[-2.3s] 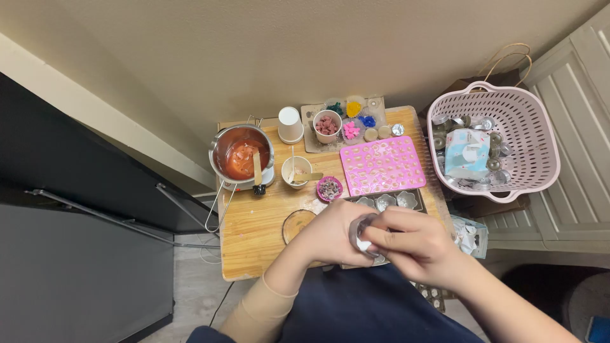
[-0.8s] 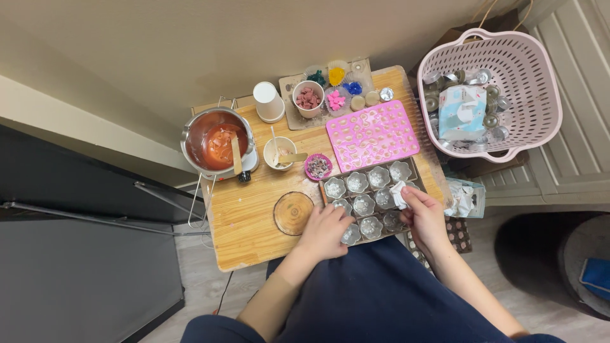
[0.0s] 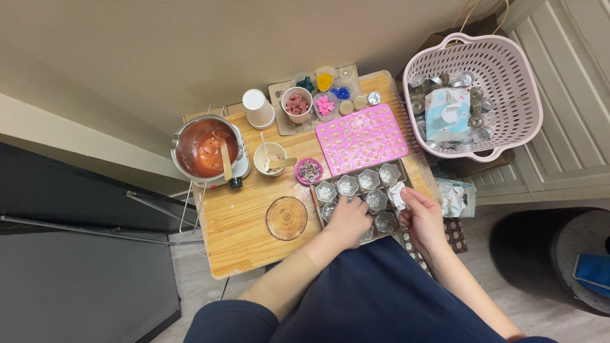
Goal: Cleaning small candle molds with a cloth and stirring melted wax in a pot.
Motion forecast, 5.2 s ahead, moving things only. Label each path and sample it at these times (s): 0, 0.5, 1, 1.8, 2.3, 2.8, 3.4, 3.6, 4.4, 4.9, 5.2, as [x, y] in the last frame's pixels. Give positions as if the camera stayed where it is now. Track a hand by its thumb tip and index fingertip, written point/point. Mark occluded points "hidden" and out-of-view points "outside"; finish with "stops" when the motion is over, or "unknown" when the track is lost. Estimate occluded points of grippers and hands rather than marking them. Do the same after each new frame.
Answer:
small white cloth: [396, 195] [399, 188] [367, 187] [380, 193] [351, 240] [342, 239] [365, 217] [356, 221] [360, 202] [359, 198] [359, 192]
clear flower-shaped candle mold: [364, 232] [360, 210] [341, 219] [337, 215] [338, 224] [333, 218] [344, 212] [343, 211] [348, 195] [340, 196] [340, 190]
left hand: [354, 239]/[362, 225] [367, 229]/[362, 196] [361, 241]/[359, 203] [358, 238]/[346, 208] [358, 256]/[351, 231] [359, 240]/[340, 220] [309, 192]/[348, 199] [328, 186]/[358, 205] [325, 184]/[350, 180] [345, 186]/[334, 179] [343, 183]/[343, 182]
right hand: [405, 193]/[398, 190] [409, 187]/[399, 177] [385, 184]/[369, 181] [386, 200]/[378, 179] [368, 254]/[349, 230] [349, 240]/[340, 229] [366, 225]/[364, 211] [359, 224]/[356, 210] [361, 211]/[361, 200] [355, 212]/[347, 209] [355, 206]/[354, 198]

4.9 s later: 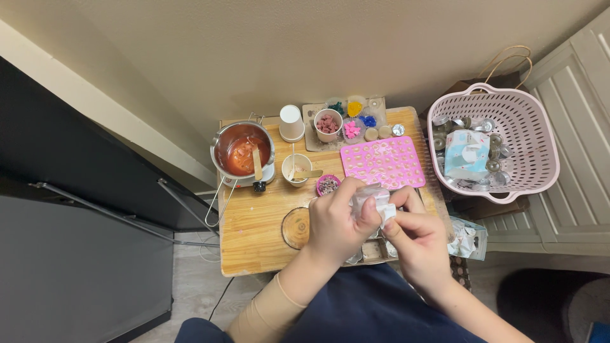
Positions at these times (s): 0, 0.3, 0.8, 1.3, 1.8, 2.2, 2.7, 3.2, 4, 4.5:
small white cloth: [385, 212] [385, 206] [381, 210] [380, 214] [382, 210] [386, 207] [398, 190] [376, 208] [370, 219] [388, 210]
clear flower-shaped candle mold: [371, 205] [370, 201] [369, 201] [369, 205] [366, 198] [366, 195] [361, 195] [368, 207] [372, 215] [377, 213]
left hand: [377, 197]/[365, 190] [375, 194]/[371, 195] [369, 189]/[364, 193] [362, 183]/[378, 211] [377, 195]/[370, 192] [374, 193]/[373, 193] [359, 188]/[364, 186] [396, 223]/[378, 199] [381, 233]/[381, 198] [395, 224]/[383, 195]
right hand: [380, 224]/[371, 221] [380, 219]/[379, 212] [376, 221]/[370, 217] [375, 222]/[378, 212] [374, 224]/[368, 215] [376, 219]/[373, 210] [408, 192]/[398, 189] [385, 225]/[372, 219] [380, 229]/[375, 214] [396, 219]/[382, 216]

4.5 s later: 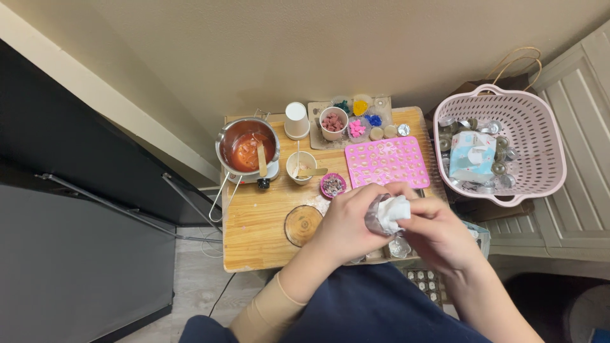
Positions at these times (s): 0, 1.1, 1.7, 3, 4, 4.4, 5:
small white cloth: [393, 212] [400, 200] [369, 212] [379, 217] [373, 212] [360, 225] [350, 211]
clear flower-shaped candle mold: [381, 215] [378, 214] [364, 214] [371, 210] [376, 207] [364, 220] [348, 207]
left hand: [400, 227]/[388, 198] [399, 227]/[380, 200] [387, 228]/[368, 193] [390, 223]/[367, 178] [382, 220]/[374, 183] [372, 249]/[373, 230] [355, 224]/[351, 189]
right hand: [400, 222]/[387, 218] [409, 208]/[394, 198] [380, 218]/[380, 206] [384, 223]/[375, 217] [377, 210]/[367, 209] [369, 241]/[355, 225] [353, 231]/[346, 210]

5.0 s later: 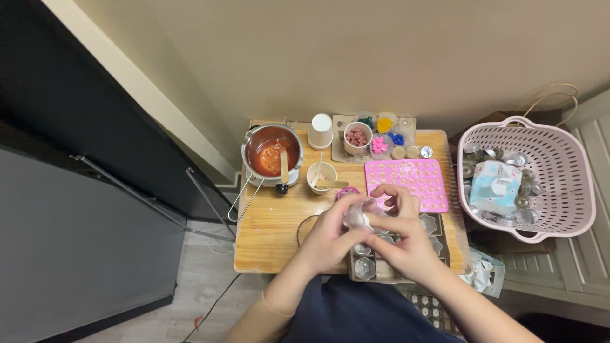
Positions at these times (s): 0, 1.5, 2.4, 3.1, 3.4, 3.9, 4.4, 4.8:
small white cloth: [362, 220] [362, 240] [363, 231] [375, 280] [395, 267] [423, 232] [437, 253] [441, 257]
clear flower-shaped candle mold: [361, 216] [366, 237] [368, 230] [376, 270] [378, 271] [375, 246] [382, 257] [381, 267]
left hand: [366, 233]/[365, 199] [382, 255]/[370, 231] [371, 236]/[362, 212] [356, 305]/[382, 292] [360, 312]/[378, 298] [374, 276]/[387, 237] [379, 273]/[394, 250] [373, 277]/[387, 259]
right hand: [364, 240]/[359, 219] [355, 259]/[346, 239] [360, 245]/[351, 235] [378, 313]/[371, 282] [405, 265]/[398, 272] [446, 226]/[424, 222] [456, 250]/[434, 244] [460, 257]/[439, 250]

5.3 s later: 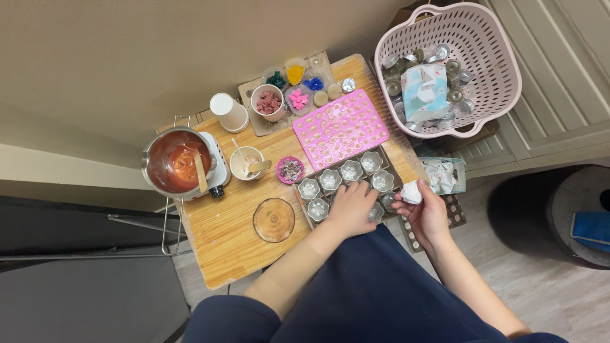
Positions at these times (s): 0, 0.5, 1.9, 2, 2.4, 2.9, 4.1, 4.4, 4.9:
small white cloth: [411, 192] [422, 191] [372, 202] [373, 206] [358, 213] [364, 217] [393, 213] [385, 184] [374, 212]
clear flower-shaped candle mold: [375, 212] [376, 210] [353, 206] [355, 209] [354, 214] [361, 214] [364, 207] [358, 199] [366, 211]
left hand: [371, 226]/[374, 194] [367, 224]/[373, 196] [373, 224]/[369, 187] [372, 229]/[370, 194] [363, 237]/[354, 223] [373, 231]/[363, 213] [377, 233]/[372, 210] [379, 226]/[383, 190] [379, 226]/[369, 202]
right hand: [423, 181]/[406, 188] [436, 182]/[418, 186] [385, 214]/[379, 198] [389, 212]/[380, 199] [384, 222]/[361, 205] [373, 222]/[365, 219] [399, 206]/[390, 216] [397, 184]/[386, 176] [381, 213]/[380, 221]

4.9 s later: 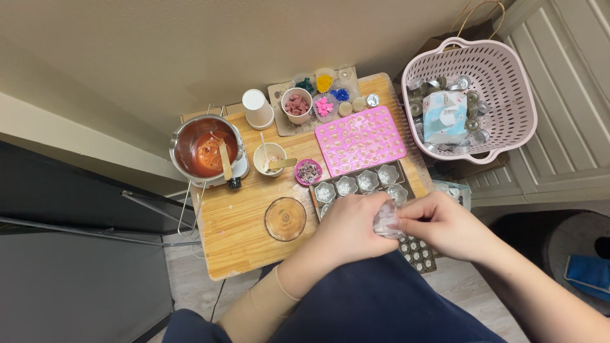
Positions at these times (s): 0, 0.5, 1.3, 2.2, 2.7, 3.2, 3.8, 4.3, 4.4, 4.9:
small white cloth: [389, 225] [403, 229] [388, 232] [376, 225] [396, 224] [371, 218] [394, 209] [375, 221] [374, 220] [382, 202]
clear flower-shaped candle mold: [387, 220] [389, 224] [387, 226] [378, 221] [370, 210] [371, 213] [371, 210] [375, 218] [375, 217] [370, 213]
left hand: [395, 238]/[387, 214] [388, 230]/[387, 211] [389, 237]/[379, 224] [384, 237]/[377, 207] [380, 230]/[372, 205] [377, 227]/[369, 204] [381, 231]/[372, 200] [383, 230]/[390, 205] [381, 233]/[387, 207] [382, 236]/[382, 195]
right hand: [397, 226]/[394, 234] [407, 220]/[404, 230] [393, 221]/[405, 233] [381, 222]/[378, 233] [403, 216]/[394, 228] [375, 220]/[368, 213] [402, 203]/[389, 207] [377, 220]/[369, 220] [381, 215]/[372, 214] [393, 201]/[387, 193]

